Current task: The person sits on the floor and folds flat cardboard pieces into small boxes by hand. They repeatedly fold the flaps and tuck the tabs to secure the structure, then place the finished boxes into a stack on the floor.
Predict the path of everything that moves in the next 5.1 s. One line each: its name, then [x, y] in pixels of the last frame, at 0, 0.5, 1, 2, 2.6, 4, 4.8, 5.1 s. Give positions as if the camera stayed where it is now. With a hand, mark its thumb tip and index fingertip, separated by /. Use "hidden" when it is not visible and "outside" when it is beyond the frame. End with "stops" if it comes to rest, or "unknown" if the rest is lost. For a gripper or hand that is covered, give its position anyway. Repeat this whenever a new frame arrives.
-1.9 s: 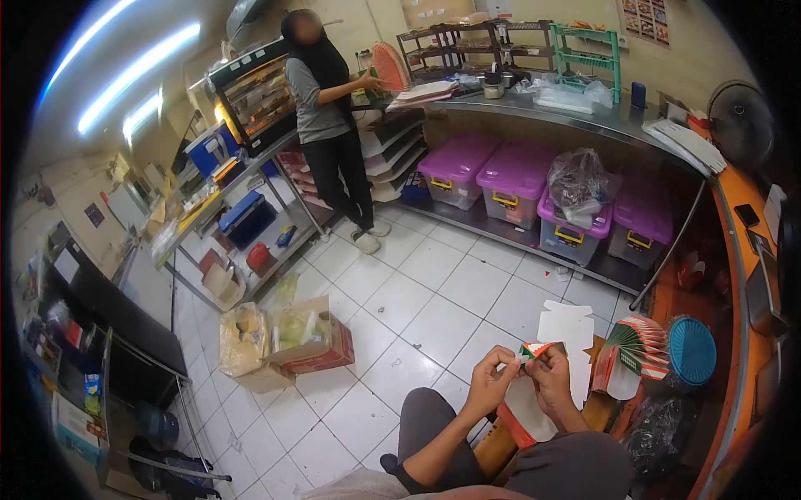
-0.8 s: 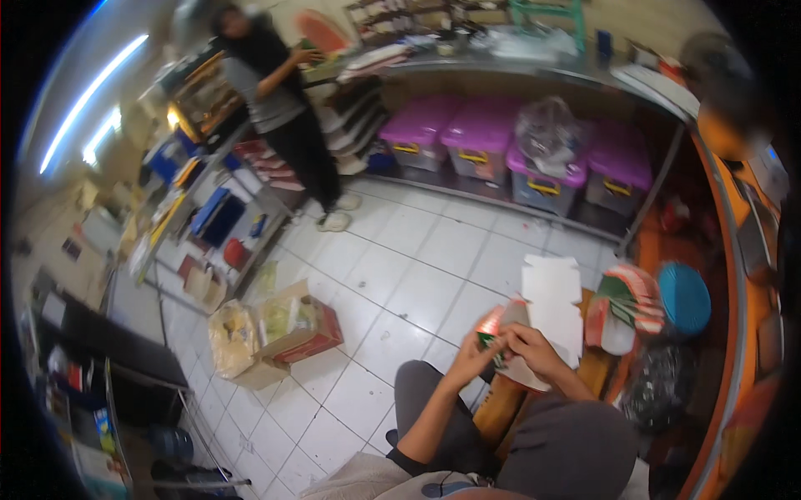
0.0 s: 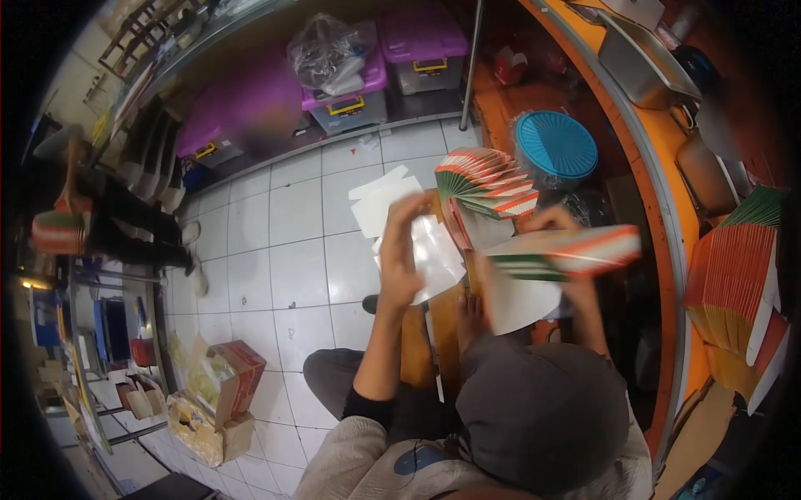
orange, green and white cardboard food box: [541, 269] [516, 222] [494, 225] hidden hidden hidden hidden hidden
orange, green and white cardboard food box: [398, 227] [398, 227] [398, 227] [383, 255] [365, 241] [255, 323] [346, 269] [351, 252]
fanned stack of nested folded boxes: [484, 194] [498, 177] [495, 194] [485, 213] stops
left hand: [443, 263]/[420, 198] [490, 186]/[489, 162] [484, 220]/[447, 172] [364, 283]/[354, 271] [361, 298]/[371, 276] [307, 331]/[248, 340] [343, 343]/[349, 333] [376, 339]/[379, 329]
right hand: [525, 253]/[534, 233] [516, 193]/[524, 187] [485, 212]/[501, 187] [458, 263]/[454, 240] [467, 249]/[463, 226] [339, 279]/[342, 247] [377, 308]/[362, 304] [395, 320]/[393, 308]

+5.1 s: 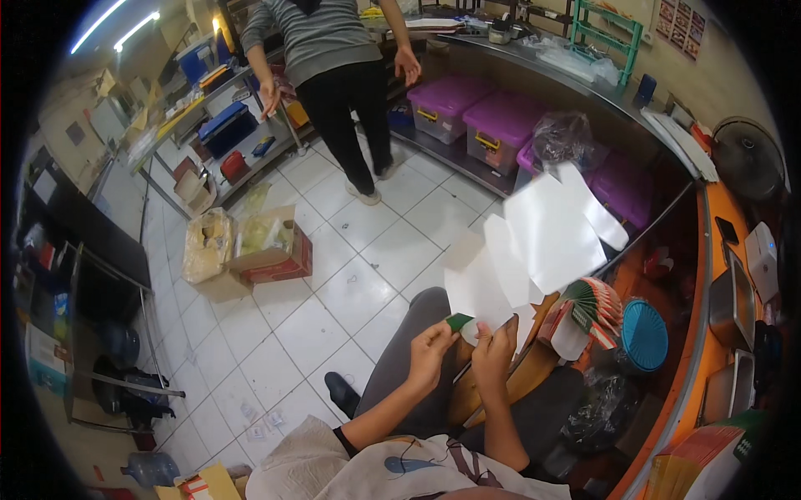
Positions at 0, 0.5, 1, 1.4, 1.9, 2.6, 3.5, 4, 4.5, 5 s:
orange, green and white cardboard food box: [516, 256] [446, 282] [468, 290] [475, 288] [451, 291] [447, 289] [477, 314] [482, 318] [454, 263] [456, 260]
left hand: [448, 328]/[454, 325] [463, 343]/[468, 343] [465, 341]/[469, 346] [471, 340]/[473, 344] [470, 346]/[467, 341] [471, 347]/[473, 336] [467, 347]/[473, 339] [463, 356]/[467, 355] [444, 330]/[450, 331] [451, 333]/[452, 329]
right hand: [480, 324]/[484, 318] [473, 336]/[477, 318] [481, 334]/[487, 316] [485, 332]/[495, 307] [474, 338]/[479, 313] [476, 341]/[488, 325] [478, 339]/[483, 342] [485, 347]/[486, 353] [462, 335]/[466, 338] [460, 334]/[466, 339]

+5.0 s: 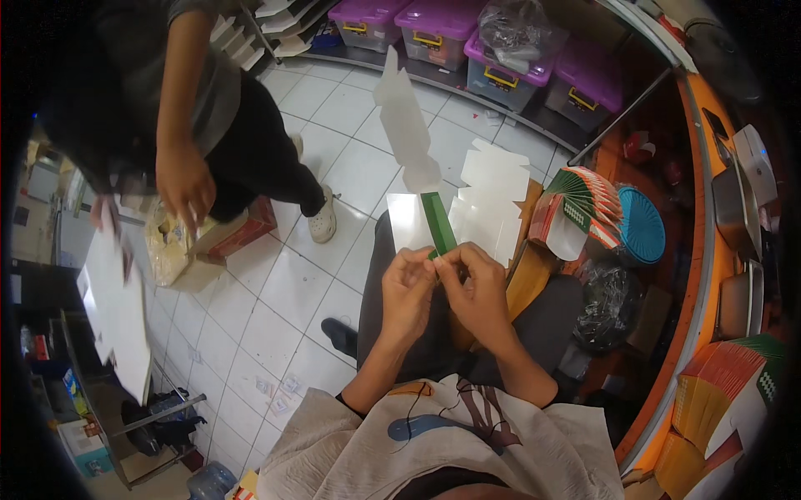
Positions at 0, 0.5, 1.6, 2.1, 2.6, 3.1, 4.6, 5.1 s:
orange, green and white cardboard food box: [416, 175] [433, 174] [405, 176] [424, 177] [430, 188] [419, 176] [379, 235] [380, 254]
left hand: [431, 262]/[431, 256] [448, 272]/[444, 258] [442, 278]/[438, 266] [440, 277]/[439, 267] [436, 291]/[437, 273] [438, 284]/[439, 266] [400, 260]/[389, 242] [433, 280]/[417, 252]
right hand: [442, 262]/[450, 265] [454, 266]/[458, 268] [452, 271]/[460, 274] [449, 280]/[462, 284] [452, 274]/[456, 281] [444, 288]/[452, 288] [442, 289]/[448, 285] [455, 273]/[462, 281]

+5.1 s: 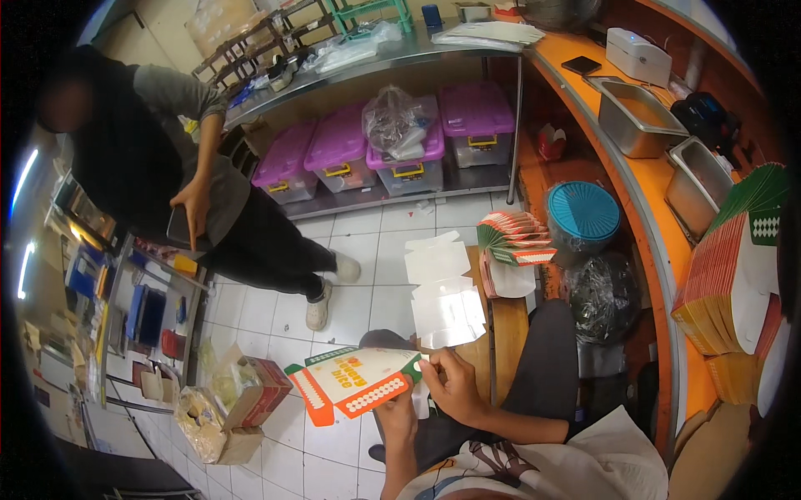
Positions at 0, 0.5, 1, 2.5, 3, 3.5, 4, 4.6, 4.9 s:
orange, green and white cardboard food box: [358, 377] [360, 386] [369, 380] [456, 373] [428, 321] [415, 307] [421, 322] [437, 360] [431, 345]
left hand: [411, 378]/[390, 362] [413, 386]/[403, 371] [422, 381]/[416, 373] [405, 383]/[397, 369] [409, 383]/[397, 374] [405, 378]/[404, 378] [404, 378]/[404, 378] [397, 377]/[355, 364] [402, 384]/[388, 381]
right hand: [421, 365]/[431, 368] [427, 368]/[440, 372] [421, 375]/[432, 371] [425, 348]/[426, 346] [425, 374]/[424, 361] [419, 373]/[419, 367] [412, 381]/[411, 368] [412, 389]/[408, 377] [398, 353]/[403, 351]

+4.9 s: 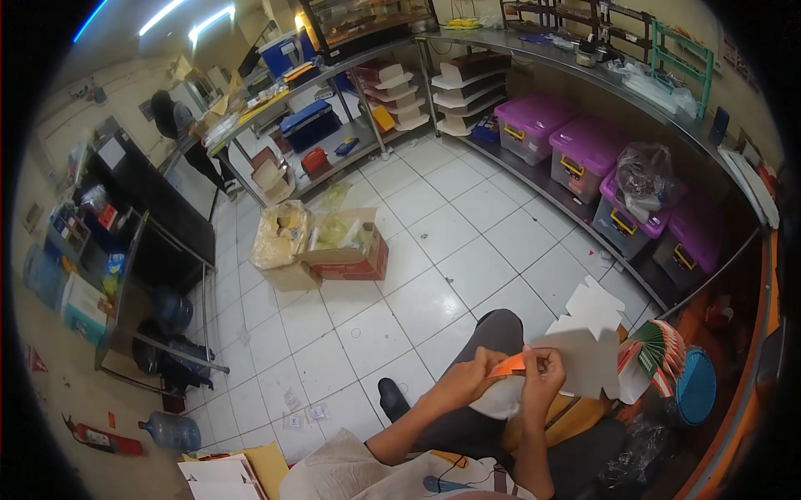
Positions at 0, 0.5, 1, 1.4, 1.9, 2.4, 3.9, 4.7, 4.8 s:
orange, green and white cardboard food box: [551, 369] [530, 383] [540, 387] [542, 382] [545, 384] [523, 392] [533, 340] [502, 385] [491, 395]
left hand: [500, 373]/[492, 360] [499, 362]/[502, 365] [499, 364]/[500, 369] [507, 372]/[505, 374] [510, 382]/[503, 379] [491, 382]/[501, 369] [486, 370]/[493, 356] [498, 369]/[499, 364] [506, 376]/[507, 371]
right hand: [526, 350]/[529, 352] [515, 365]/[512, 367] [510, 368]/[508, 364] [512, 367]/[514, 361] [512, 376]/[513, 372] [566, 375]/[585, 362] [503, 398]/[513, 393] [524, 378]/[531, 387] [527, 376]/[532, 390]

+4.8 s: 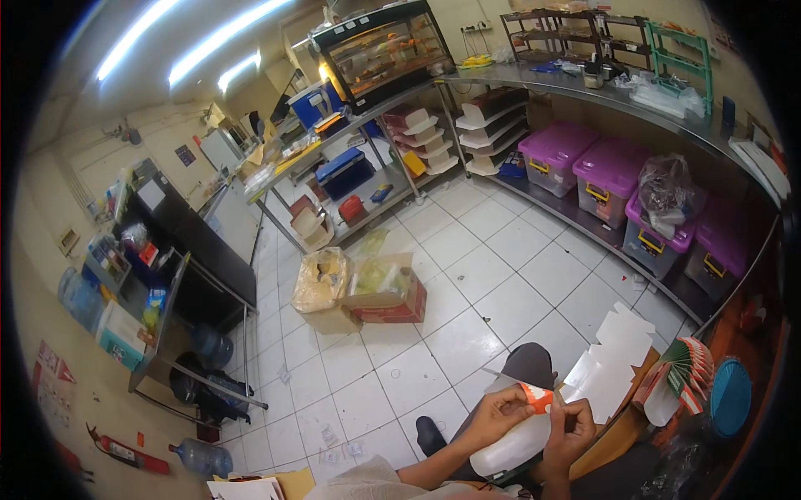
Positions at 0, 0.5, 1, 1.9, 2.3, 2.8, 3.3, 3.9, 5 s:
orange, green and white cardboard food box: [518, 425] [505, 431] [508, 403] [503, 433] [492, 454] [527, 439] [546, 435] [567, 429] [568, 433]
left hand: [533, 407]/[535, 402] [528, 417]/[528, 411] [534, 416]/[541, 406] [520, 411]/[533, 395] [518, 414]/[527, 413] [536, 392]/[534, 395] [555, 388]/[552, 394] [559, 397]/[555, 403] [559, 400]/[553, 406]
right hand: [552, 406]/[557, 419] [537, 412]/[542, 427] [540, 412]/[550, 420] [544, 425]/[555, 404] [553, 439]/[547, 433] [576, 395]/[582, 393] [565, 392]/[564, 392] [570, 405]/[573, 390] [566, 406]/[568, 396]

